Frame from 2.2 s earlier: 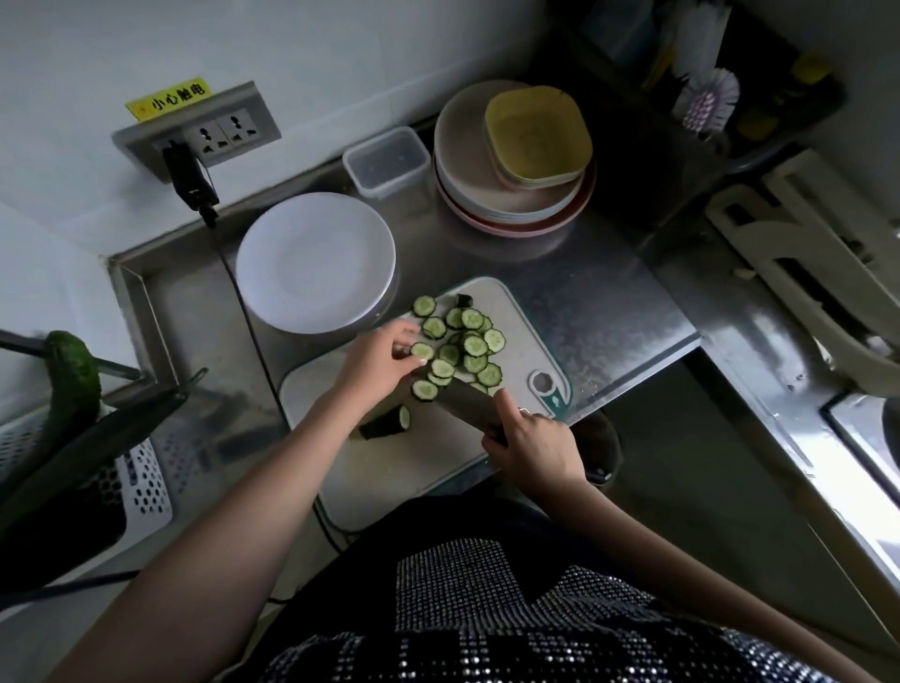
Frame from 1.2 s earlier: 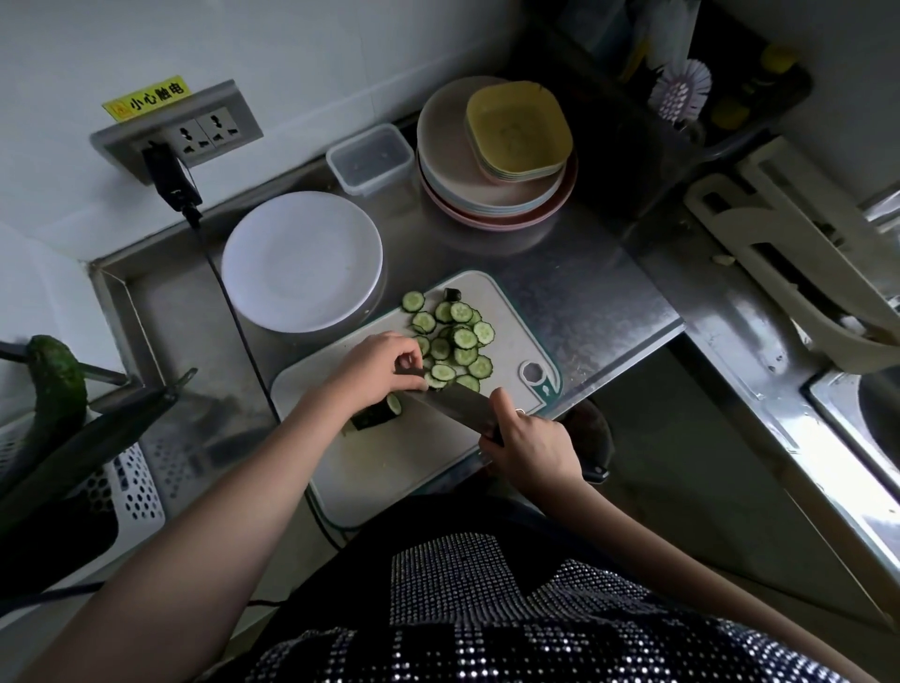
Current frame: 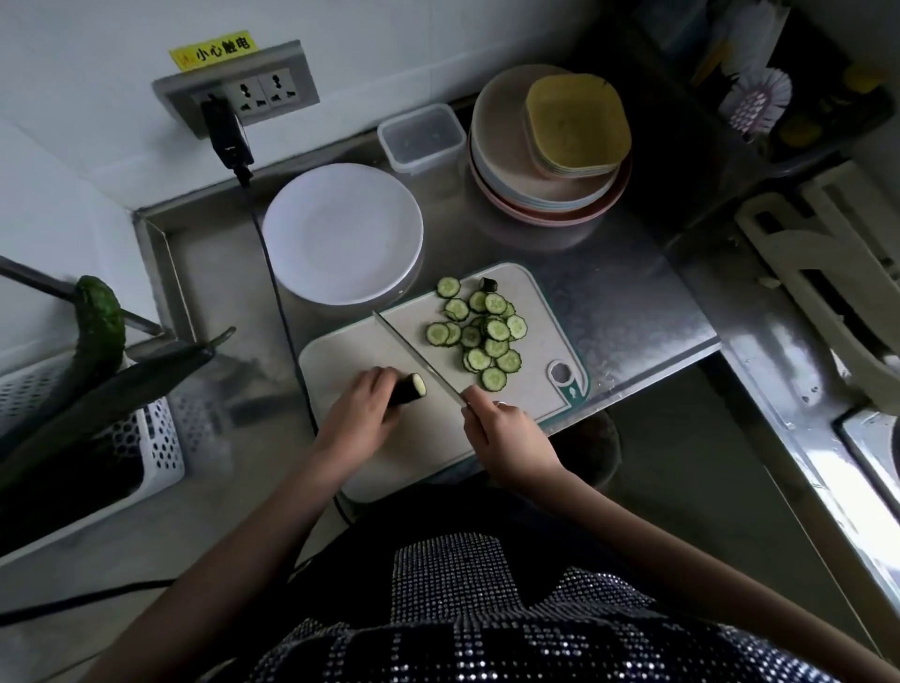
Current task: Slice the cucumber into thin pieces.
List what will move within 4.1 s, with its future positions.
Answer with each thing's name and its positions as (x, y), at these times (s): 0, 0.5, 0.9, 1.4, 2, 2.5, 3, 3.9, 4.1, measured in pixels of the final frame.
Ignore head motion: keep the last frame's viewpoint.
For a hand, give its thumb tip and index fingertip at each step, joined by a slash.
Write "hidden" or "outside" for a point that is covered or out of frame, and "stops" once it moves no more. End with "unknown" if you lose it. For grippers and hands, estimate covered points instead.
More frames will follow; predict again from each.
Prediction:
kitchen knife: (430, 370) (395, 372) (398, 373) (400, 372) (405, 371) (400, 370) (400, 372) (405, 360) (408, 364)
left hand: (398, 416)/(398, 383) (399, 387)/(391, 374) (403, 385)/(394, 379) (406, 385)/(394, 375) (399, 391)/(397, 376) (407, 387)/(394, 378) (397, 400)/(394, 385) (407, 386)/(400, 375) (397, 405)/(400, 381)
right hand: (463, 409)/(470, 406) (437, 414)/(432, 403) (440, 416)/(431, 400) (443, 417)/(433, 399) (447, 420)/(443, 404) (445, 414)/(438, 402) (443, 424)/(441, 408) stops

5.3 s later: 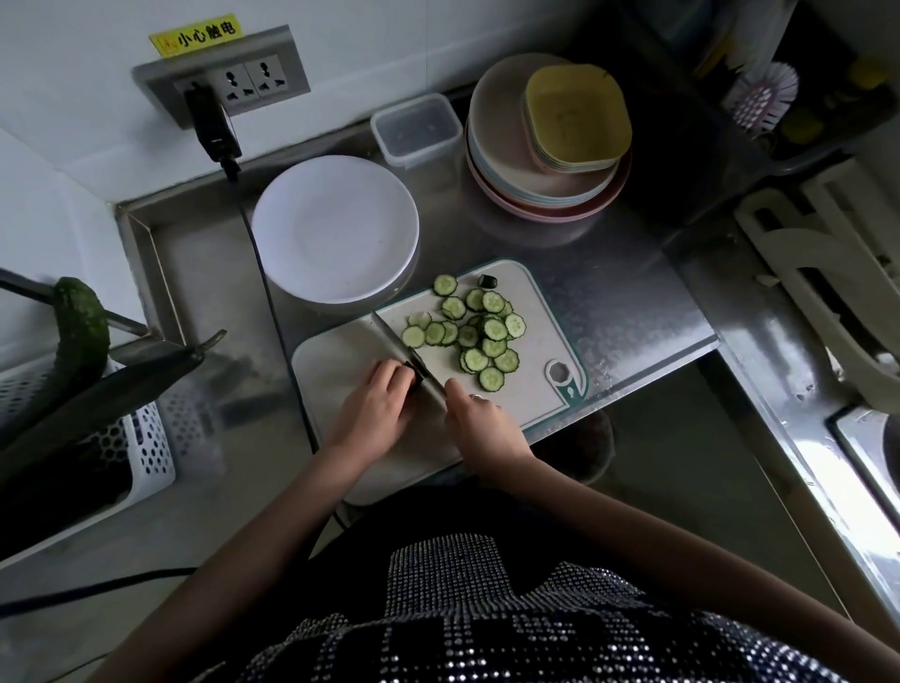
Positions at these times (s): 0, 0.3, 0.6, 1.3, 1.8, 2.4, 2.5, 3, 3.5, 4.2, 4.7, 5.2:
kitchen knife: (418, 365) (415, 355) (410, 362) (403, 360) (404, 366) (435, 351) (436, 353) (436, 368) (445, 368) (451, 378) (439, 382) (432, 358)
thin cucumber slice: hidden hidden hidden hidden hidden hidden hidden (429, 348) (442, 351) (449, 354) (463, 360) (462, 360)
left hand: (405, 411)/(406, 382) (403, 401)/(402, 378) (410, 392)/(405, 371) (401, 416)/(394, 376) (392, 425)/(393, 376) (427, 397)/(407, 399) (426, 390)/(405, 396) (426, 379)/(412, 346) (437, 393)/(433, 371) (442, 366)/(446, 337) (447, 320)/(453, 312) (381, 380)/(371, 375)
right hand: (456, 413)/(454, 406) (453, 404)/(455, 403) (450, 411)/(451, 405) (446, 412)/(443, 403) (438, 416)/(440, 400) (460, 396)/(465, 400) (461, 394)/(468, 398) (460, 401)/(470, 374) (473, 401)/(485, 378) (479, 403)/(494, 382) (476, 428)/(488, 398) (456, 396)/(464, 376)

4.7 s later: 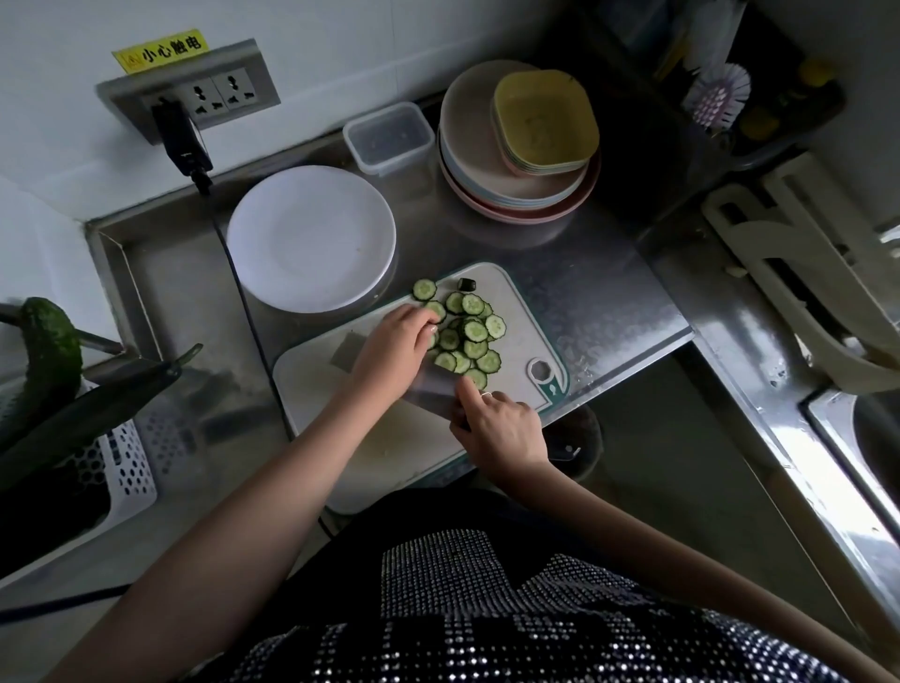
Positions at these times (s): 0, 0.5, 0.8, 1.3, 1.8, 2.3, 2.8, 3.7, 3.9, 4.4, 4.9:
kitchen knife: (422, 386) (414, 362) (400, 358) (389, 372) (388, 361) (382, 374) (381, 374) (383, 376) (400, 354) (387, 371) (383, 375)
short cucumber piece: hidden (378, 376) (379, 376) (363, 406) (386, 387) stops
left hand: (427, 324)/(433, 316) (363, 387)/(354, 383) (372, 413)/(367, 379) (362, 425)/(361, 397) (374, 416)/(378, 390) (392, 400)/(390, 378) (387, 402)/(383, 378) (384, 426)/(382, 390) stops
right hand: (460, 430)/(471, 400) (439, 399)/(446, 379) (427, 395)/(429, 379) (426, 405)/(426, 397) (424, 402)/(425, 394) (423, 411)/(420, 403) (423, 412)/(415, 398) (431, 420)/(418, 394) (433, 399)/(439, 393) (425, 409)/(433, 404) (427, 416)/(423, 404)

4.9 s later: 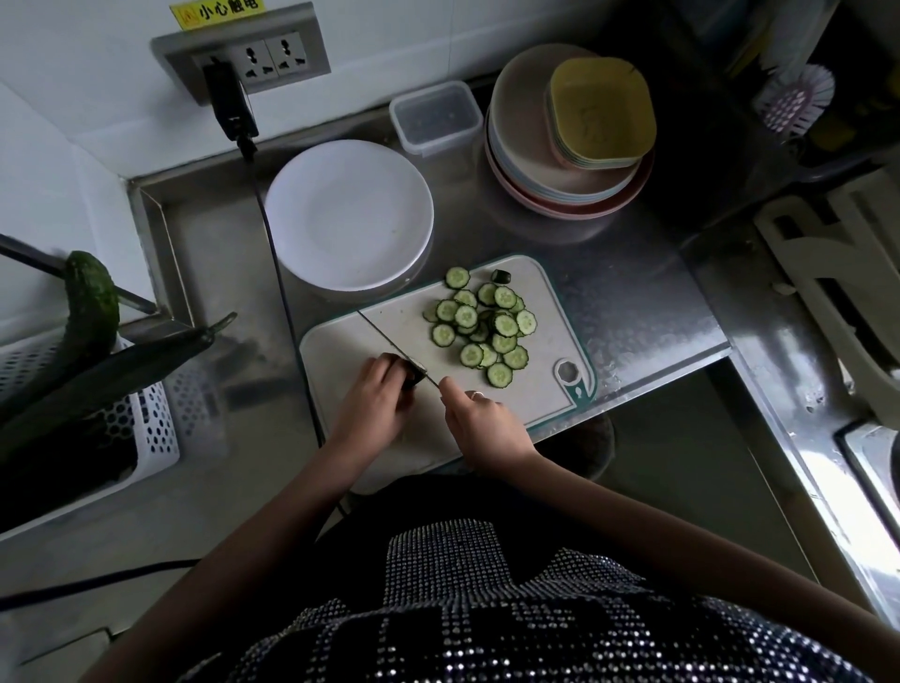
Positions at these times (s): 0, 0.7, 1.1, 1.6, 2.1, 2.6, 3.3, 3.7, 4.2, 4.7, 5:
left hand: (404, 404)/(403, 370) (404, 398)/(402, 375) (408, 386)/(399, 373) (400, 392)/(403, 379) (404, 388)/(401, 377) (399, 399)/(402, 377) (402, 394)/(404, 379) (402, 401)/(404, 375) (407, 393)/(404, 385) (399, 395)/(398, 380) (400, 400)/(399, 377)

